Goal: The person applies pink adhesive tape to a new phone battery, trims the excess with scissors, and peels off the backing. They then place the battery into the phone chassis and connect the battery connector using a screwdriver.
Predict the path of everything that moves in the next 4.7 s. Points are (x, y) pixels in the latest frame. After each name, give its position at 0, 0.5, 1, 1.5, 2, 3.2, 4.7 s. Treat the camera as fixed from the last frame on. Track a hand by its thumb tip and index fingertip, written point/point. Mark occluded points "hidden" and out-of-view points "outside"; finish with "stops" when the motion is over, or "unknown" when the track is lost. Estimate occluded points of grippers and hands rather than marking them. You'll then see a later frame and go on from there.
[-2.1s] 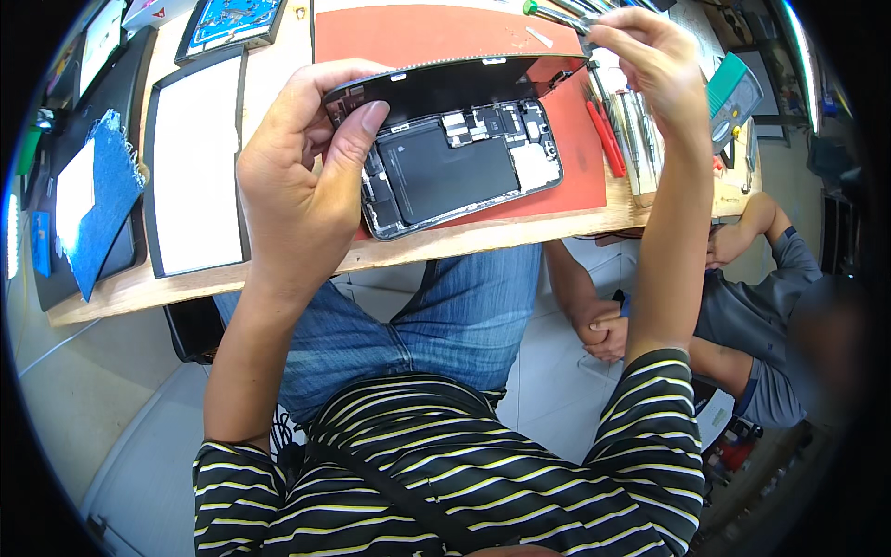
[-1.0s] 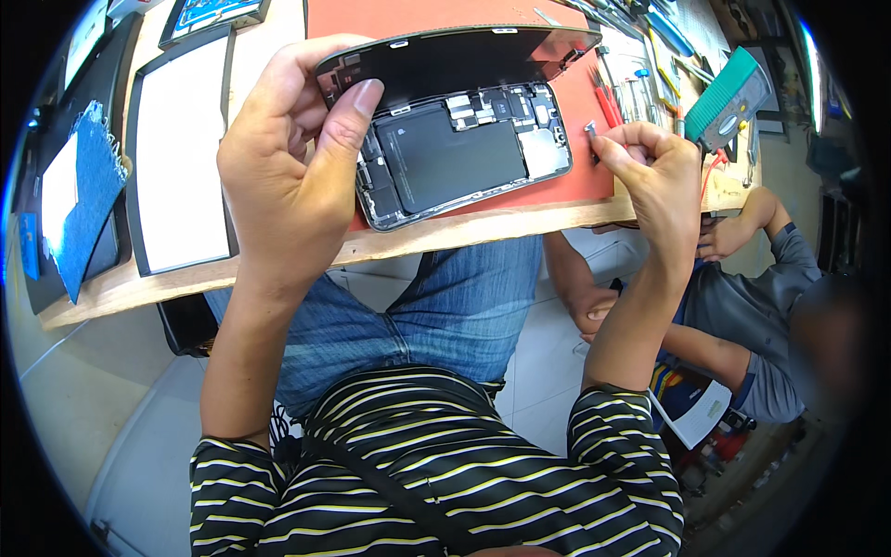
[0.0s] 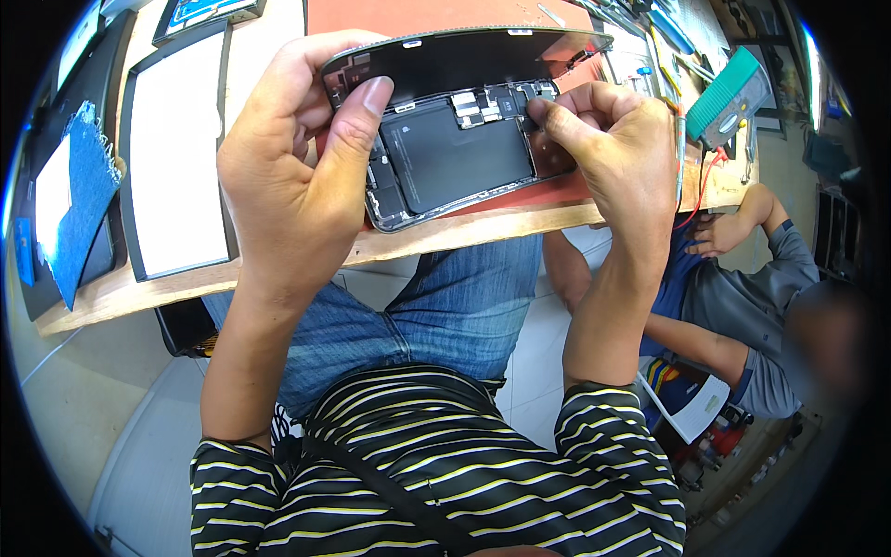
thin metal connector cover plate: hidden hidden hidden hidden (497, 121) (468, 112) (476, 111)
left hand: (383, 90)/(375, 44) (382, 94)/(375, 48) (383, 101)/(387, 67) (379, 87)/(376, 44) (360, 78)/(340, 25) unknown
right hand: (548, 108)/(548, 116) (542, 108)/(550, 117) (596, 35)/(598, 34) (604, 18)/(607, 20) (536, 129)/(530, 111) (501, 114)/(498, 98) (637, 116)/(646, 121)

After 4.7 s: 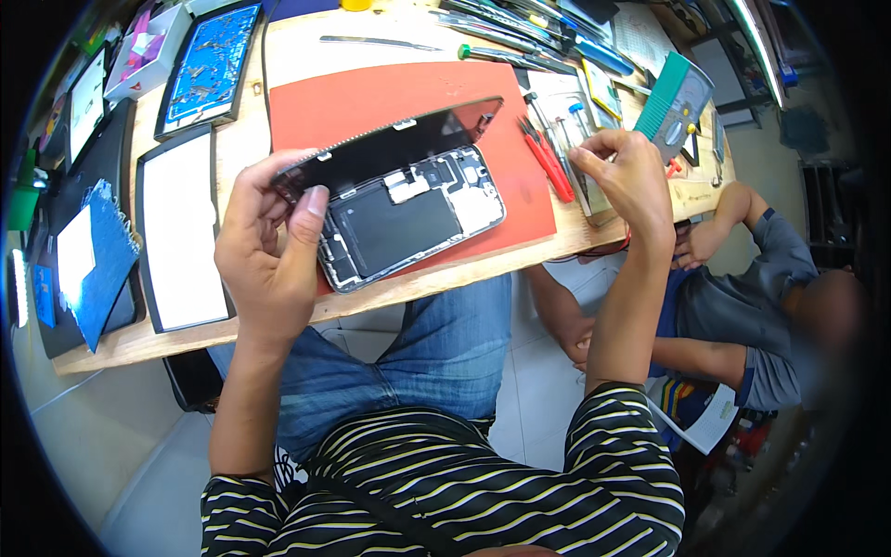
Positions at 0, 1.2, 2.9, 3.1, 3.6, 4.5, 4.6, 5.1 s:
silver precision screwdriver: (565, 145) (535, 79) (499, 202) (479, 209) (471, 210) stops
left hand: (317, 194)/(306, 156) (308, 230)/(295, 195) (375, 226)/(366, 195) (386, 230)/(371, 202) (375, 220)/(372, 198) (373, 225)/(363, 209) stops
right hand: (577, 151)/(590, 153) (537, 82)/(570, 39) (500, 215)/(590, 153) (479, 220)/(576, 162) (475, 226)/(565, 164) (468, 220)/(550, 157) stops

